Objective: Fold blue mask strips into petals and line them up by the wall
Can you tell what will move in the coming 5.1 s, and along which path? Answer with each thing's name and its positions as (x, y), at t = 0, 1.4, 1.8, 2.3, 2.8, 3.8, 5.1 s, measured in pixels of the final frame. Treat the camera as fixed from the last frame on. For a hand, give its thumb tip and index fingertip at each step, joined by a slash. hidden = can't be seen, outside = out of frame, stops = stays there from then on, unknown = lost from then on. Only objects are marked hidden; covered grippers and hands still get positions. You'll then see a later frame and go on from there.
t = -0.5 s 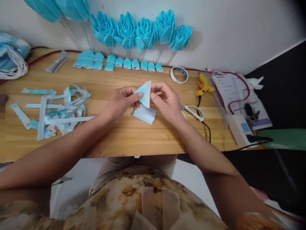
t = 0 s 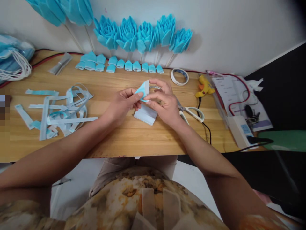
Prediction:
folded blue mask piece: (143, 91) (148, 102) (146, 102) (148, 100) (146, 101) (146, 98) (143, 96)
left hand: (146, 92)/(140, 101) (151, 104)/(144, 109) (152, 103)/(144, 107) (153, 103)/(144, 107) (152, 102)/(145, 107) (149, 97)/(143, 104) (146, 93)/(142, 102)
right hand: (146, 100)/(144, 100) (146, 99)/(147, 98) (150, 97)/(146, 99) (146, 98)/(149, 99) (150, 98)/(145, 100) (156, 86)/(150, 100) (148, 100)/(151, 102)

